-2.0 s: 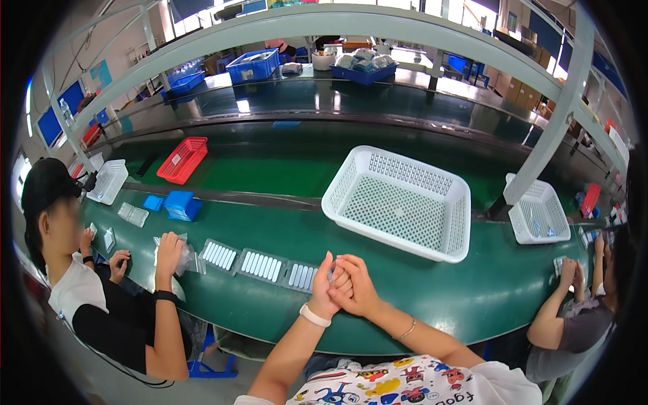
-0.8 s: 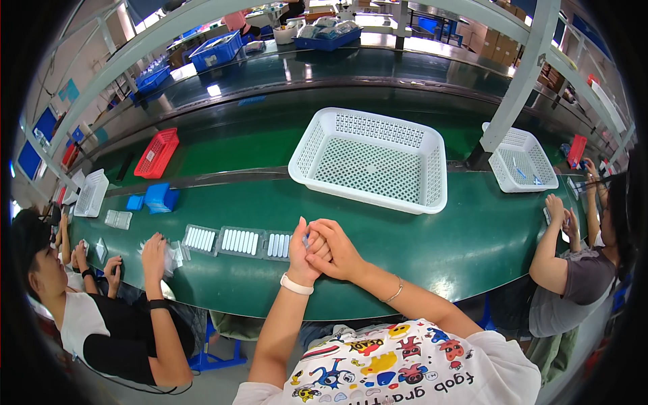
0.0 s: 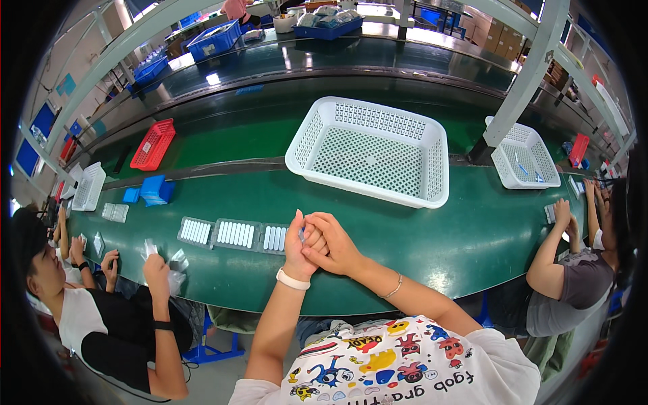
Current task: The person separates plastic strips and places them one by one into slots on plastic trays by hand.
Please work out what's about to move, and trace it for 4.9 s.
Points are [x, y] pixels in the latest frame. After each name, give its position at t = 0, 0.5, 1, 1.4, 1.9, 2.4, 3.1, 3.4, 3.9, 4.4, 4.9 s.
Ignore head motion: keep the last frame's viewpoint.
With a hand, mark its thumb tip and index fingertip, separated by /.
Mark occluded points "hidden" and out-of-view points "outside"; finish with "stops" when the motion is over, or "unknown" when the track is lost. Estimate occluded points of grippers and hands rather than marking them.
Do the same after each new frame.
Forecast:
bunch of blue and white strips: [302, 234] [302, 235] [303, 233] [303, 232] [305, 233] [317, 243] [332, 242] [333, 241] [342, 247] hidden hidden
right hand: [306, 252]/[310, 219] [306, 252]/[310, 219] [307, 250]/[309, 218] [307, 250]/[309, 218] [310, 250]/[312, 217] [327, 219]/[320, 231] [342, 218]/[326, 218] [344, 216]/[326, 214] [355, 205]/[352, 191] outside [452, 212]/[451, 212]

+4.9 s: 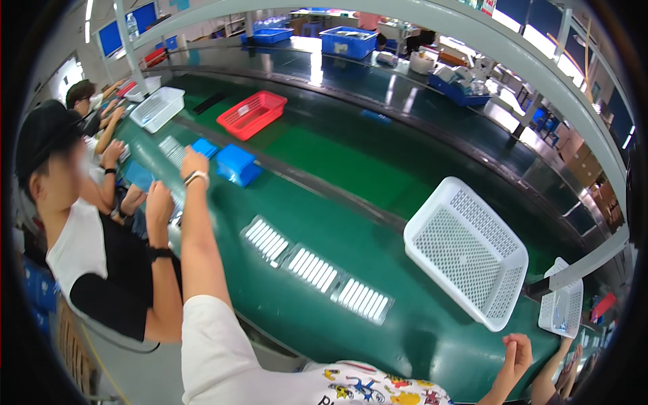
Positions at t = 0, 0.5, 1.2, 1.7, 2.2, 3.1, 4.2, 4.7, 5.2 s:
clear slotted plastic tray: [175, 153] [169, 152] hidden hidden [388, 346] [412, 339] stops
bunch of blue and white strips: hidden hidden hidden hidden hidden [397, 363] [380, 351] stops
blue and white plastic strip: hidden hidden hidden hidden hidden [427, 355] [430, 347] [417, 331] [417, 345]
blue and white plastic strip: hidden hidden hidden hidden hidden [425, 351] [436, 351] [428, 337] [431, 350]
left hand: [197, 153]/[191, 149] [273, 118]/[269, 117] [288, 95]/[293, 98] [254, 126]/[281, 131] [387, 355]/[389, 364] [407, 367]/[403, 374] [403, 354]/[393, 356] [407, 355]/[401, 359] [405, 352]/[401, 359]
right hand: [510, 344]/[508, 342] [474, 320]/[473, 317] [467, 323]/[466, 319] [463, 322]/[462, 317] [404, 366]/[407, 352] [434, 334]/[437, 327] [431, 355]/[432, 342] [417, 349]/[412, 339] [409, 355]/[412, 347]

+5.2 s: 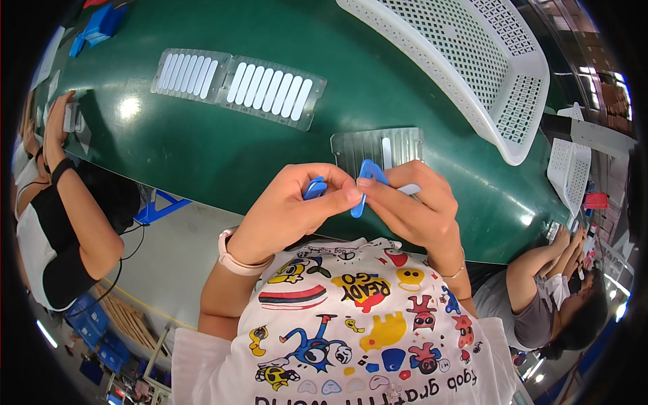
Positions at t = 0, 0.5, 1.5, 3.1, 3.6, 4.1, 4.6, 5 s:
bunch of blue and white strips: [314, 188] [310, 168] [328, 195] [329, 156] [328, 152] [329, 164] [317, 156] [334, 165]
blue and white plastic strip: [361, 188] [351, 163] [353, 158] stops
blue and white plastic strip: [387, 154] [387, 154] [390, 186] [358, 163] [356, 163] [363, 157] stops
blue and white plastic strip: [379, 174] [407, 142] [401, 157] [412, 146] [416, 146] [400, 162] [367, 166] [378, 176]
blue and white plastic strip: [408, 189] [427, 156] [427, 151] [438, 150] [437, 155] [422, 164] [379, 150] [394, 162]
left hand: [356, 189]/[353, 201] [346, 161]/[336, 162] [369, 190]/[374, 190] [350, 166]/[324, 134] [355, 166]/[327, 132] [377, 176]/[369, 148] [350, 141]/[343, 140] [360, 160]/[348, 144]
right hand: [370, 192]/[368, 180] [387, 178]/[393, 156] [404, 180]/[398, 175] [407, 173]/[396, 162] [420, 165]/[439, 118] [408, 176]/[401, 164] [380, 174]/[380, 155] [392, 173]/[393, 160]

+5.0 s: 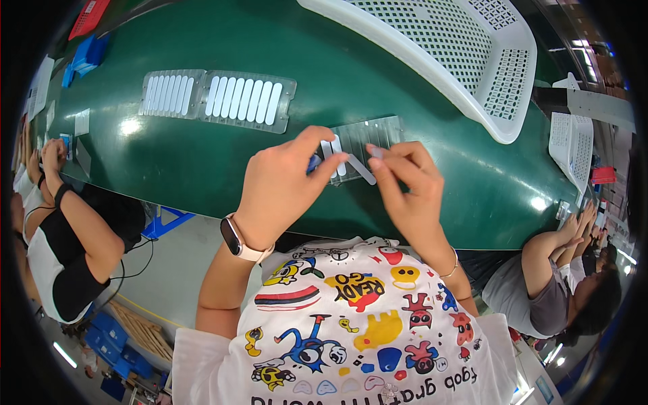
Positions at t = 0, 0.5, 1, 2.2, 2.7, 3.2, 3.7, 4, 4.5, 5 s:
bunch of blue and white strips: [313, 163] [319, 150] [322, 144] [322, 172] [333, 187] [328, 196] [336, 186] [344, 186] [357, 187] [352, 192]
blue and white plastic strip: [360, 169] [351, 165] [346, 156] [347, 147] stops
blue and white plastic strip: [376, 153] [388, 199] [381, 135] [354, 135] [357, 147] stops
blue and white plastic strip: hidden hidden hidden [353, 154] [383, 168] [369, 141] [369, 139] [369, 142] stops
blue and white plastic strip: hidden hidden hidden hidden hidden [353, 191] [400, 146] [382, 135] [376, 143] [379, 145]
left hand: [339, 155]/[325, 140] [348, 159]/[322, 128] [350, 155]/[322, 121] [346, 167]/[347, 172] [360, 191]/[369, 195] [346, 198]/[353, 173] [352, 184]/[358, 169] [336, 188]/[364, 149] [365, 197]/[371, 179] [369, 186]/[384, 200]
right hand: [375, 165]/[373, 151] [407, 182]/[413, 181] [391, 155]/[392, 142] [351, 210]/[351, 162] [390, 165]/[390, 151] [375, 147]/[374, 132] [418, 137]/[417, 129] [385, 128]/[380, 116] [383, 133]/[383, 118] [385, 182]/[377, 172]

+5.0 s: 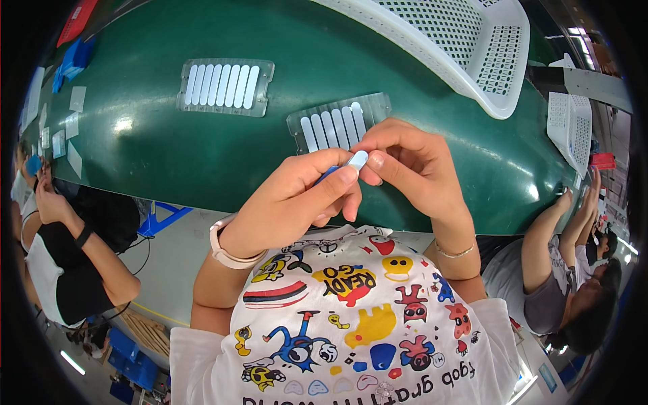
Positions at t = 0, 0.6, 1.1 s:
bunch of blue and white strips: [332, 173] [315, 152] [317, 147]
blue and white plastic strip: [356, 162] [372, 172] [413, 151]
left hand: [350, 166]/[368, 181] [336, 146]/[357, 153] [339, 143]/[355, 165]
right hand: [368, 161]/[359, 151] [391, 196]/[391, 190] [412, 165]/[423, 158]

